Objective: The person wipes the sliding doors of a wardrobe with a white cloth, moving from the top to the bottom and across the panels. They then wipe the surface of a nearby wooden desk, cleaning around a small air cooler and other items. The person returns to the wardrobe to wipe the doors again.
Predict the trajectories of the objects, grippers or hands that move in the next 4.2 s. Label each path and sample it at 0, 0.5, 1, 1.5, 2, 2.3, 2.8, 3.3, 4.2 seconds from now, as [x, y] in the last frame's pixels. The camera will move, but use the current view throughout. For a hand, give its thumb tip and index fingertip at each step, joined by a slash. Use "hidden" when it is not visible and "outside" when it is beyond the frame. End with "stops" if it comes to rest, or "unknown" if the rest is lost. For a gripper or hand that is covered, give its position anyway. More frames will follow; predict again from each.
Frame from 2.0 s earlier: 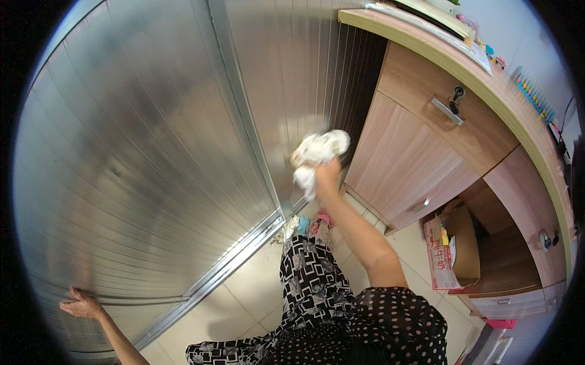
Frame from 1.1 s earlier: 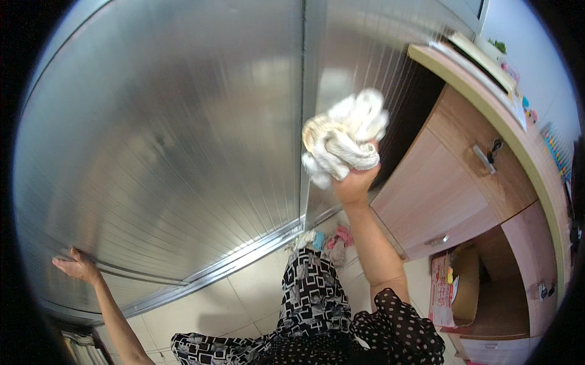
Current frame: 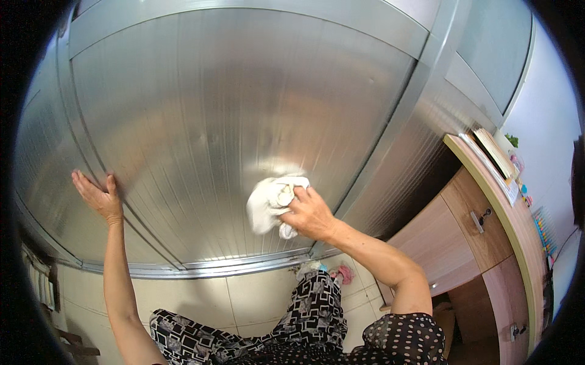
white cloth: [273, 203] [238, 187] [171, 187] [167, 231] [225, 227] [266, 181] [247, 231] [186, 251] [73, 64]
left hand: [112, 176]/[78, 171] [121, 173]/[83, 170] [159, 251]/[139, 237] [209, 303]/[204, 292] [208, 306]/[204, 295] [203, 309]/[199, 300] [209, 312]/[205, 301] [214, 316]/[212, 304] [220, 299]/[217, 289]
right hand: [288, 211]/[282, 211] [253, 200]/[245, 195] [192, 191]/[180, 191] [177, 244]/[178, 241] [233, 243]/[234, 240] [291, 197]/[293, 193] [263, 242]/[258, 238] [200, 260]/[197, 258] [88, 101]/[74, 85]

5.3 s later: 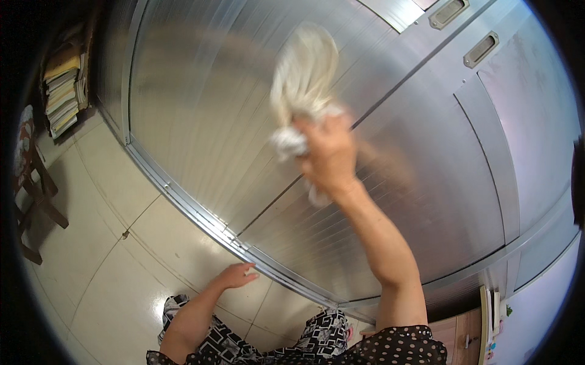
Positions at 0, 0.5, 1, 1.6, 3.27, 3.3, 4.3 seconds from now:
white cloth: [304, 96] [293, 121] [233, 172] [305, 154] [376, 34] [354, 29] [330, 19]
left hand: [255, 277]/[253, 265] [299, 121]/[279, 90] [243, 185]/[232, 166] [305, 182]/[308, 156] [365, 44]/[397, 36] [348, 39]/[379, 30] [339, 29]/[348, 7]
right hand: [306, 152]/[301, 127] [411, 130]/[418, 102] [480, 107]/[482, 94] [485, 106]/[488, 92] [482, 117]/[490, 100] [482, 117]/[490, 101] [479, 109]/[489, 95]

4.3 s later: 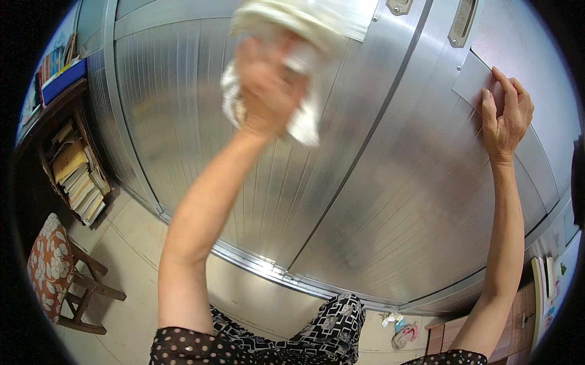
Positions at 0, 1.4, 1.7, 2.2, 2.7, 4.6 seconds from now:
white cloth: [285, 59] [273, 235] [243, 168] [311, 71] [203, 25] [168, 161]
left hand: [300, 66]/[297, 37] [272, 229]/[276, 226] [243, 174]/[231, 159] [291, 79]/[296, 63] [188, 31]/[187, 10] [152, 151]/[159, 148]
right hand: [487, 92]/[493, 70] [501, 93]/[509, 77] [494, 93]/[499, 74] [501, 97]/[506, 77] [504, 100]/[509, 84] [512, 100]/[518, 89]

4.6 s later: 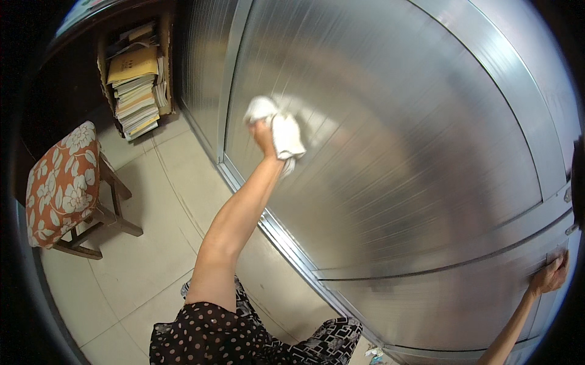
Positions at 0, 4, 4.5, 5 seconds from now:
white cloth: [279, 130] [277, 235] [319, 278] [360, 252]
left hand: [264, 110]/[273, 110] [274, 227]/[275, 228] [308, 260]/[306, 261] [351, 268]/[354, 250]

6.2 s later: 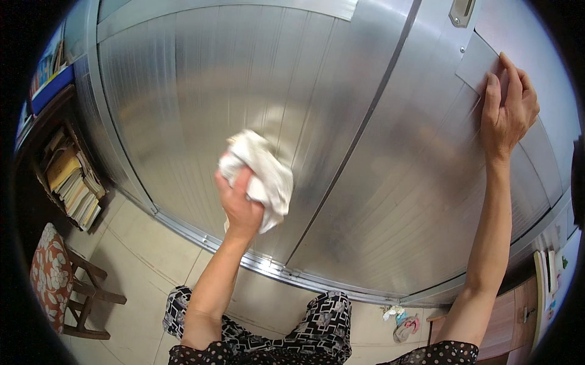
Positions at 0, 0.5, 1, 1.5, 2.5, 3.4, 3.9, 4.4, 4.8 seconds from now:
white cloth: [261, 176] [297, 202] [293, 197] [296, 203] [133, 329] [87, 313] [79, 223] [81, 34] hidden
left hand: [267, 186]/[260, 170] [295, 209]/[300, 194] [290, 207]/[295, 194] [290, 218]/[297, 197] [120, 337]/[110, 292] [89, 334]/[72, 296] [70, 235]/[66, 204] [77, 27]/[73, 32] unknown
right hand: [491, 78]/[497, 59] [493, 87]/[500, 67] [493, 83]/[498, 66] [500, 100]/[506, 83] outside [374, 30]/[370, 5] [375, 67]/[368, 38] [387, 18]/[398, 12] [344, 47]/[363, 37]

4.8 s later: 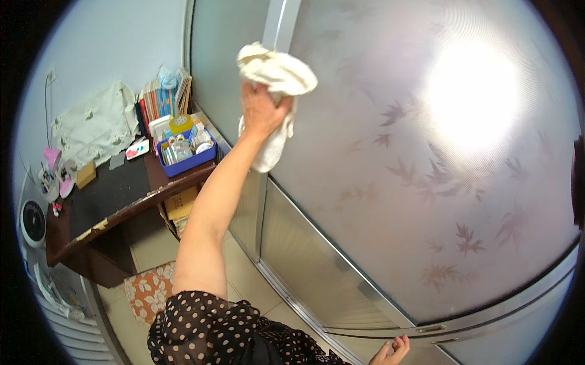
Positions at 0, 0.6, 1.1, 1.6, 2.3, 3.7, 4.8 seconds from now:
white cloth: [274, 89] [247, 118] [287, 261] [347, 330] [489, 338] [401, 354] [382, 271]
left hand: [284, 97]/[264, 70] [258, 120]/[256, 105] [292, 259]/[288, 247] [347, 322]/[348, 328] outside [357, 347]/[356, 338] [370, 285]/[364, 266]
right hand: [388, 341]/[397, 336] [431, 344]/[440, 341] [351, 325]/[373, 311] [334, 343]/[366, 324] [471, 338]/[495, 336] outside/[412, 348] [532, 272]/[543, 258]

